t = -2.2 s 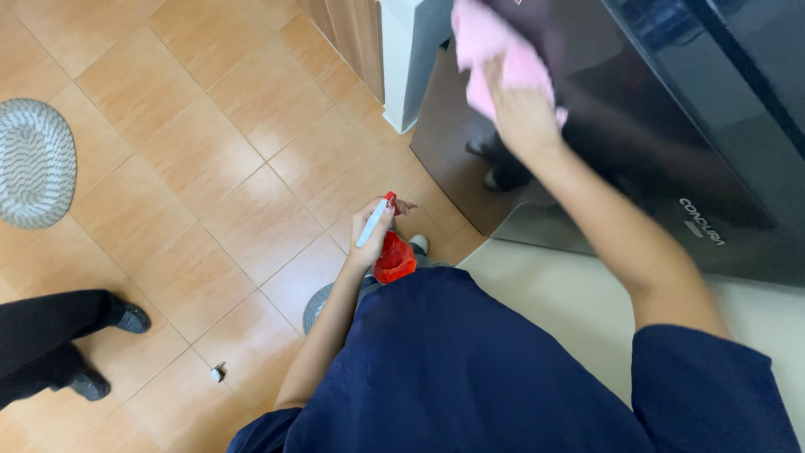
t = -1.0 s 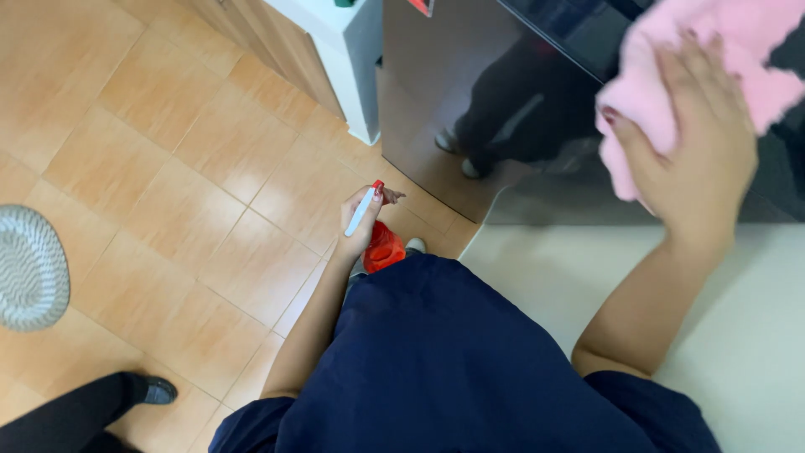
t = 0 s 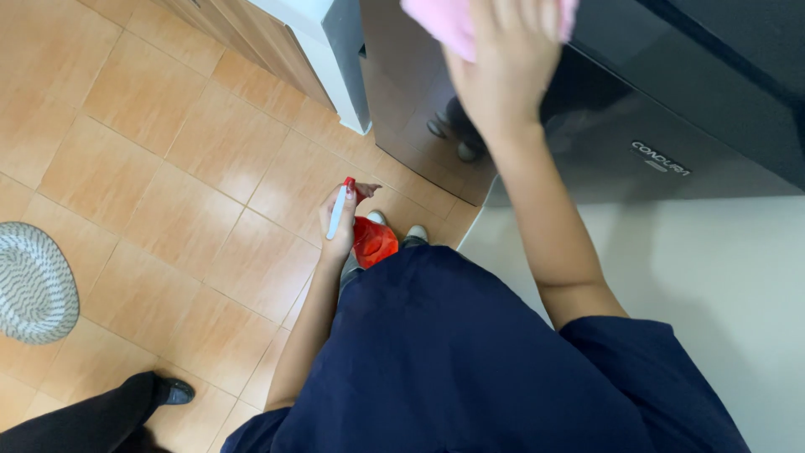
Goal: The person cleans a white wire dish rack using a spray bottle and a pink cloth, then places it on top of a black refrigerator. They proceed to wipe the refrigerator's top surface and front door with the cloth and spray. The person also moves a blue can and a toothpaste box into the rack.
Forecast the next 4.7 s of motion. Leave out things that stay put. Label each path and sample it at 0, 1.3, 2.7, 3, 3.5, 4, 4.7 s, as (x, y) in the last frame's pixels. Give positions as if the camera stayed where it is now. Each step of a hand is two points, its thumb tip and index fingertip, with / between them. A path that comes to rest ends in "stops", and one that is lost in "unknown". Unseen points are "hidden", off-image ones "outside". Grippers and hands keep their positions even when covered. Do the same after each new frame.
pink cloth: (478, 19) (418, 23) (489, 148) (387, 60) (487, 165) (401, 87) (419, 171)
red spray bottle: (365, 233) (353, 253) (330, 246) (321, 254) (315, 269) (317, 241) (292, 179)
left hand: (349, 188)/(368, 194) (339, 214)/(356, 219) (305, 213)/(325, 215) (292, 228)/(312, 226) (283, 243)/(305, 241) (287, 205)/(311, 207) (264, 133)/(291, 142)
right hand: (467, 40)/outside (382, 30)/(386, 7) (494, 161)/(479, 145) (395, 80)/(370, 49) (486, 171)/(465, 157) (416, 112)/(396, 82) (418, 149)/(418, 148)

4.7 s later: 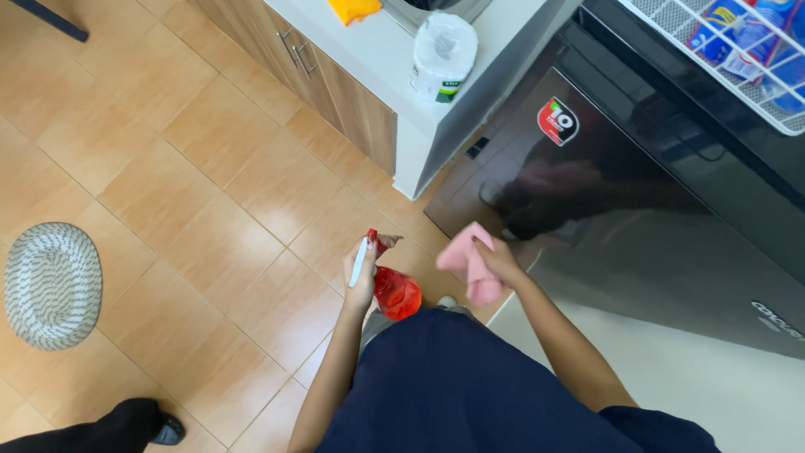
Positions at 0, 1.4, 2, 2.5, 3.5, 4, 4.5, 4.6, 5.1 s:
pink cloth: (474, 262) (251, 34) outside outside outside outside stops
red spray bottle: (387, 282) (206, 124) (87, 55) outside outside outside outside outside outside
left hand: (369, 240)/(387, 246) (125, 65)/(164, 75) outside outside outside outside outside outside outside
right hand: (476, 242)/(474, 239) outside outside outside outside outside outside outside outside

